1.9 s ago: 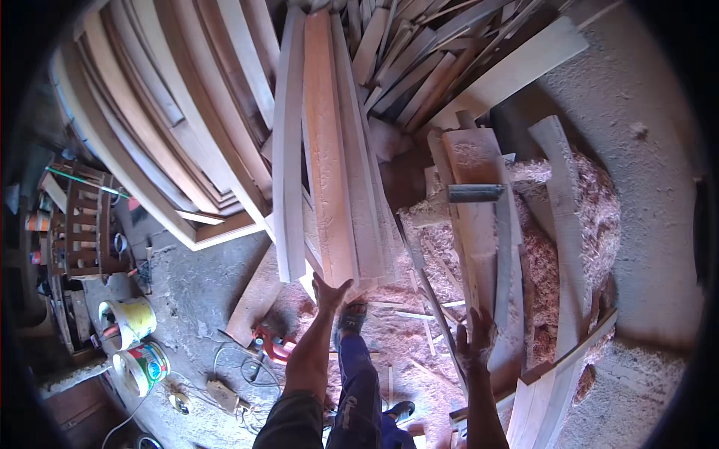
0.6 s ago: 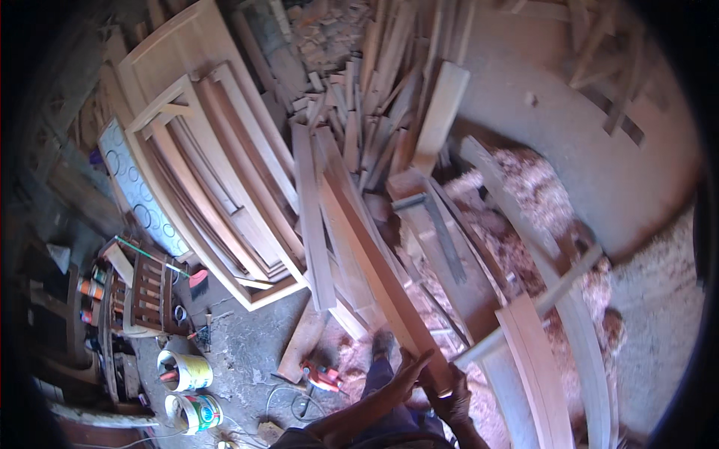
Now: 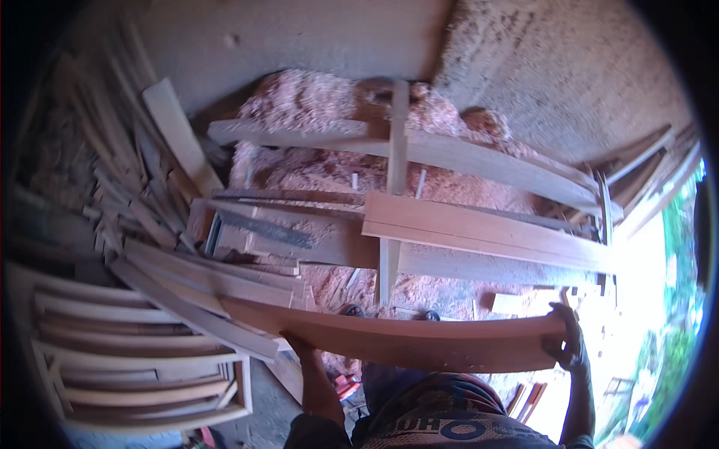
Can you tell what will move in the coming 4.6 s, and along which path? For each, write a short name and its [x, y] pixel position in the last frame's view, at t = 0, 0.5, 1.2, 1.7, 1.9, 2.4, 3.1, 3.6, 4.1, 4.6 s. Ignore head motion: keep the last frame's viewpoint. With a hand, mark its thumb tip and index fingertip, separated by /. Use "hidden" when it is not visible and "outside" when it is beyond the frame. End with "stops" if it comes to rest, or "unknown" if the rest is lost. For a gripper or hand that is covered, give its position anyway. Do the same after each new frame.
long reddish wooden plank: [399, 342] [476, 329] [547, 291] [506, 283] [513, 278] [500, 281] [487, 278] [490, 277] [530, 281] [501, 292]
short thin wooden stick: hidden hidden hidden hidden hidden [375, 296] [374, 299] [318, 295] [323, 262] [328, 228]
left hand: [279, 332]/[291, 317] [323, 332]/[341, 316] [475, 304]/[477, 295] [498, 289]/[494, 282] [508, 281]/[502, 279] [385, 300]/[369, 300] [377, 302]/[366, 296] [332, 309]/[317, 300] [327, 236]/[316, 233] [337, 240]/[334, 239]
right hand: [542, 349]/[555, 305] [565, 325]/[553, 309] [587, 299]/[578, 290] [590, 290]/[581, 283] [582, 291]/[576, 280] [510, 298]/[495, 299] [532, 280]/[517, 275] [526, 285]/[512, 281] [569, 298]/[554, 284] [566, 298]/[551, 295]

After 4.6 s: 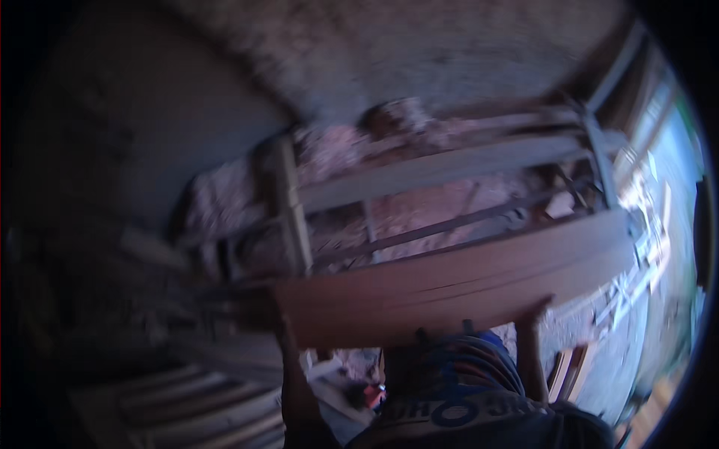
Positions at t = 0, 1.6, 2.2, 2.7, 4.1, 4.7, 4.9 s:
long reddish wooden plank: [461, 309] [435, 313] [451, 296] [425, 310] stops
short thin wooden stick: [276, 309] [287, 297] [270, 302] [334, 286] [301, 261] stops
left hand: [285, 317]/[287, 312] [305, 321]/[309, 321] [289, 317]/[292, 311] [333, 311]/[333, 289] [289, 294]/[302, 305] stops
right hand: [547, 295]/[536, 285] [528, 290]/[511, 274] [518, 294]/[493, 306] [349, 248]/[347, 236] [290, 234]/[293, 235] [296, 242]/[297, 242] [304, 246]/[302, 243]

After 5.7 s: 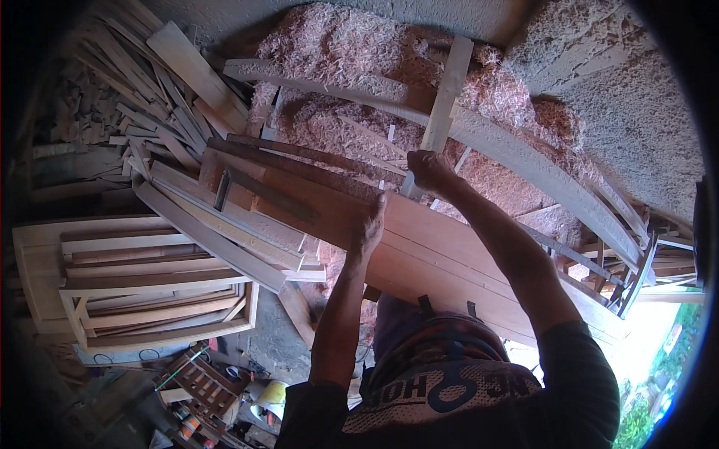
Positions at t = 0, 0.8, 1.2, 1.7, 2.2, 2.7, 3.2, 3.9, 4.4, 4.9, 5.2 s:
long reddish wooden plank: [483, 288] [483, 288] [483, 288] [483, 288] [483, 288] [496, 297] [498, 285] [505, 283] [505, 283] [508, 276] [493, 286]
left hand: [385, 196]/[380, 219] [383, 196]/[380, 201] [389, 200]/[385, 206] [385, 206]/[381, 188] [369, 219]/[375, 216] [367, 225]/[367, 209] [371, 219]/[371, 206] [381, 225]/[380, 203] [378, 218]/[380, 209] [378, 221]/[363, 199] [457, 282]/[465, 254]
right hand: [419, 168]/[417, 167] [426, 173]/[413, 175] [421, 178]/[414, 173] [439, 250]/[446, 224] [449, 245]/[460, 223] [535, 337]/[541, 341] [523, 314]/[516, 297] [541, 321]/[538, 307] [545, 315]/[543, 304] [539, 318]/[539, 304] [534, 326]/[529, 306]

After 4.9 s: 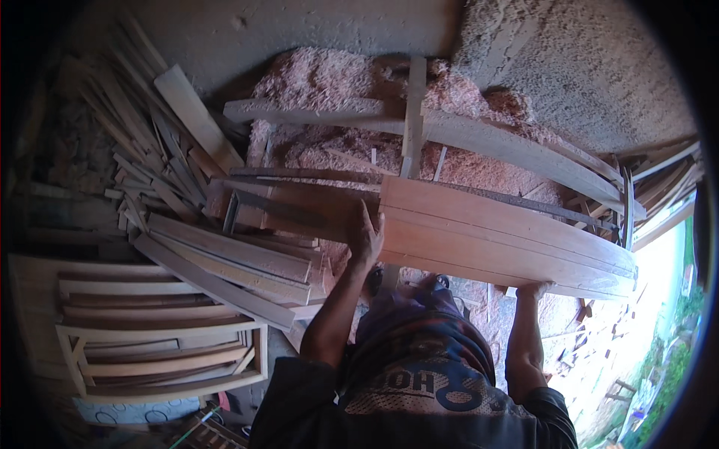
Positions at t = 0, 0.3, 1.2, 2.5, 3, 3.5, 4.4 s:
long reddish wooden plank: [511, 262] [503, 266] [503, 268] [506, 264] [503, 258] stops
metal try square: [270, 207] [270, 207] [270, 207] [270, 207] [270, 207] [270, 207] [232, 195]
left hand: [384, 214]/[367, 199] [468, 250]/[467, 221] [474, 240]/[470, 212] [380, 212]/[379, 209] [383, 209]/[384, 213] [388, 210]/[391, 210] [223, 232]/[220, 230]
right hand: [553, 274]/[547, 265] [550, 284]/[539, 272] [560, 281]/[548, 272] [522, 285]/[504, 276] [518, 270]/[503, 268] [521, 273]/[509, 268] [503, 267]/[491, 278]

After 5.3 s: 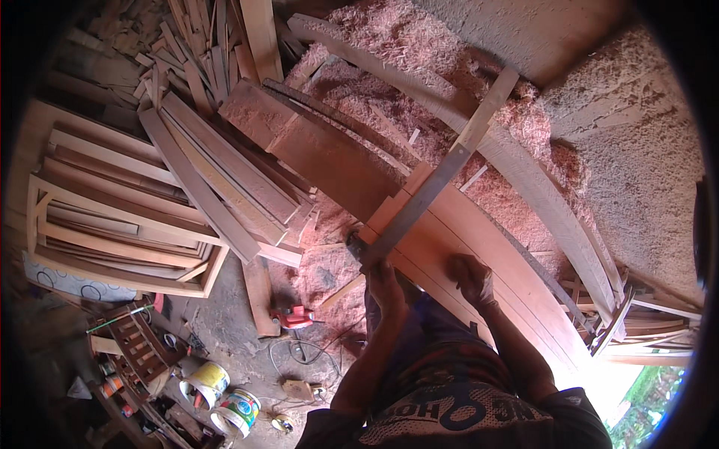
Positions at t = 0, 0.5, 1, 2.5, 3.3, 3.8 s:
right hand: [459, 264]/[455, 259] [457, 274]/[456, 268] [457, 277]/[457, 269] [366, 176]/[351, 159] [452, 209]/[454, 183] [446, 257]/[449, 233]

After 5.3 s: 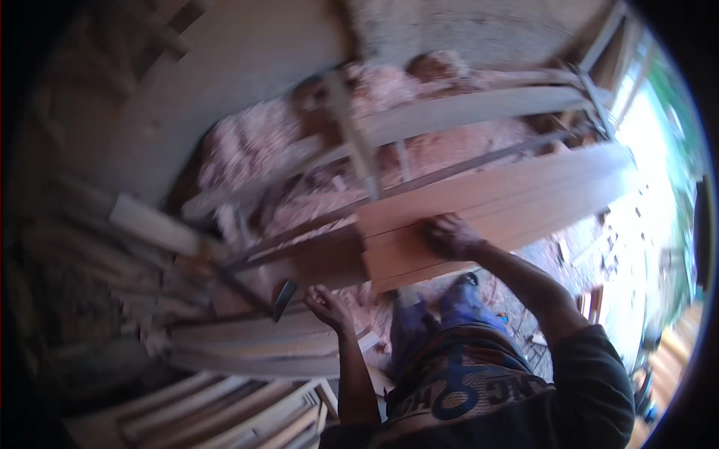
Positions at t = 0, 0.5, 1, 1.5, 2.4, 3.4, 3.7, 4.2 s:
handheld circular saw: hidden [492, 336] [492, 336] [492, 336] [492, 336] [492, 336] [475, 343] [501, 353]
left hand: [320, 288]/[307, 289] [456, 262]/[453, 222] [510, 229]/[517, 184] [513, 223]/[521, 178] [503, 221]/[517, 179] [511, 209]/[520, 169] [515, 204]/[513, 162] [514, 228]/[529, 187]
right hand: [434, 245]/[422, 229] [494, 282]/[498, 262] [494, 365]/[493, 363] [440, 364]/[437, 361] [467, 324]/[464, 324] [467, 319]/[469, 318] [457, 330]/[465, 325] [485, 351]/[495, 338]

